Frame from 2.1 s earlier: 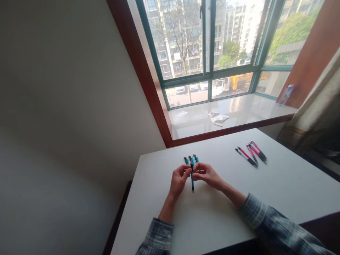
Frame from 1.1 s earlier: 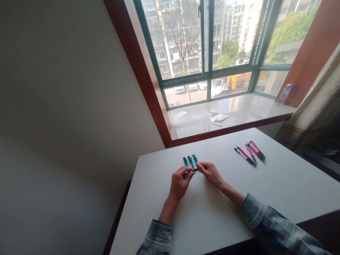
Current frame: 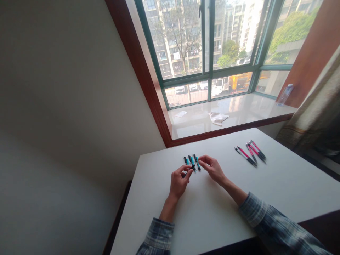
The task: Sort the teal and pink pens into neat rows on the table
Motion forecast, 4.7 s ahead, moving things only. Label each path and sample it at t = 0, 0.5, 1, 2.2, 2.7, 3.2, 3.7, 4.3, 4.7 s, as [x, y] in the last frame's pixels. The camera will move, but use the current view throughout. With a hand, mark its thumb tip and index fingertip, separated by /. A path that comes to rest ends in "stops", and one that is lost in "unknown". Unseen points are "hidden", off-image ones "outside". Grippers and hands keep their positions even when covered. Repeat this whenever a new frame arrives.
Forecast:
teal pen: [187, 171] [185, 171] [184, 171] [188, 173] [188, 172] [188, 173] [189, 171] [191, 176] [192, 176]
small pen push button: [198, 161] [205, 161] [199, 154] stops
right hand: [199, 161]/[198, 162] [207, 162]/[204, 162] [200, 153]/[198, 154] [192, 167]/[202, 172] [193, 166]/[200, 172] [193, 166]/[201, 172] [194, 165]/[197, 168] [195, 165]/[192, 156] [196, 164]/[193, 156]

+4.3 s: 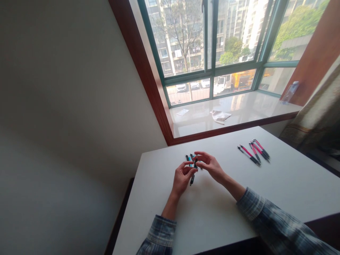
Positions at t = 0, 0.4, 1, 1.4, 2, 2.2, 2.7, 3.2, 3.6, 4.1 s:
teal pen: [193, 174] [194, 174] [199, 176] [203, 179] [203, 175] [201, 171] [191, 171] [189, 171] stops
black top of teal pen: hidden hidden hidden hidden hidden hidden [209, 143] [209, 157] stops
left hand: [197, 169]/[194, 163] [197, 169]/[194, 165] [201, 171]/[202, 168] [204, 176]/[205, 173] [202, 172]/[203, 170] [200, 170]/[201, 167] [190, 168]/[191, 166] [188, 168]/[188, 166] stops
right hand: [197, 164]/[194, 154] [198, 162]/[195, 154] [203, 167]/[203, 160] [206, 171]/[205, 163] [206, 168]/[202, 163] [202, 166]/[200, 161] [208, 145]/[207, 139] [211, 161]/[206, 150] [210, 159]/[205, 150] [212, 162]/[207, 156]

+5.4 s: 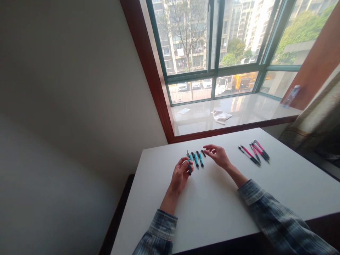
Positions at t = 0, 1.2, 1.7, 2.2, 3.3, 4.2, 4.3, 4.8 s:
teal pen: [190, 168] [183, 165] [177, 163] [178, 164] [181, 164] [188, 169] [186, 167] [183, 169]
thin pen refill: hidden [192, 165] [204, 161] [207, 165] [205, 164] hidden hidden hidden
left hand: [189, 161]/[189, 160] [192, 163]/[192, 163] [185, 160]/[185, 159] [187, 161]/[187, 160] [189, 162]/[190, 162] [198, 168]/[198, 172] [195, 166]/[197, 166] [189, 161]/[192, 161]
right hand: [204, 151]/[203, 149] [193, 167]/[192, 167] [205, 159]/[205, 161] [213, 172]/[210, 169] [205, 165]/[203, 163] [198, 171]/[194, 168] [200, 163]/[197, 158] [203, 155]/[200, 150]

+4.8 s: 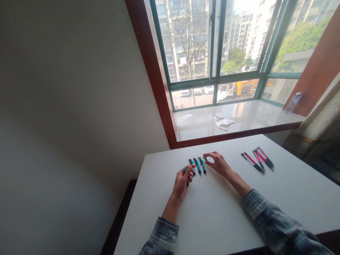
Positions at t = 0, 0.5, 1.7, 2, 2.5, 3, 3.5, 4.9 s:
teal pen: [186, 175] [194, 175] [205, 167] [208, 163] [214, 168] stops
left hand: [192, 167]/[196, 167] [190, 166]/[195, 163] [203, 174]/[201, 172] [202, 173]/[199, 173] [198, 171]/[197, 171] [199, 171]/[197, 171] [200, 172]/[199, 172] [200, 171]/[198, 168]
right hand: [207, 161]/[203, 156] [194, 184]/[196, 180] [207, 163]/[204, 161] [212, 159]/[208, 156] [217, 169]/[209, 168] [217, 173]/[209, 171] [209, 171]/[206, 166] [207, 160]/[205, 161]

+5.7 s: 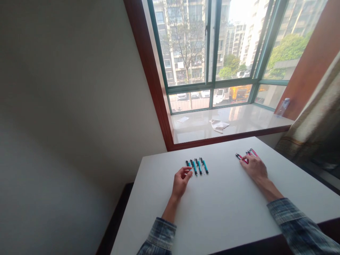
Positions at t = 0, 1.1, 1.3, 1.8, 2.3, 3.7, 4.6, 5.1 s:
gray and black pen: [243, 159] [240, 160] [228, 158] [191, 170] [200, 169] [193, 173] [191, 173] [190, 172]
left hand: [193, 171]/[192, 169] [189, 169]/[190, 168] [190, 168]/[190, 166] [191, 170]/[191, 170] [188, 169]/[185, 166] [196, 172]/[197, 171] [193, 170]/[195, 171] [192, 170]/[194, 170]
right hand: [240, 159]/[242, 161] [240, 160]/[239, 157] [230, 160]/[225, 157] [193, 173]/[194, 170] [206, 161]/[207, 158] [200, 168]/[198, 167] [210, 157]/[210, 153] [205, 157]/[202, 154]

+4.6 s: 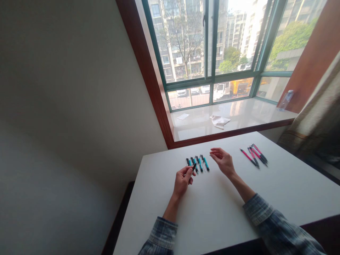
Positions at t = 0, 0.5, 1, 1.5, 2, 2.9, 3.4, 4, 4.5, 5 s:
black top of gray pen: hidden hidden hidden hidden hidden [196, 163] [194, 162] [193, 162] [193, 162] [196, 146]
right hand: [210, 155]/[211, 151] [205, 155]/[203, 152] [203, 164]/[207, 165] [201, 167]/[202, 168] [201, 165]/[199, 156] [197, 164]/[195, 154] [195, 163]/[191, 152] [194, 163]/[192, 151] [192, 162]/[192, 150] [198, 148]/[196, 138]

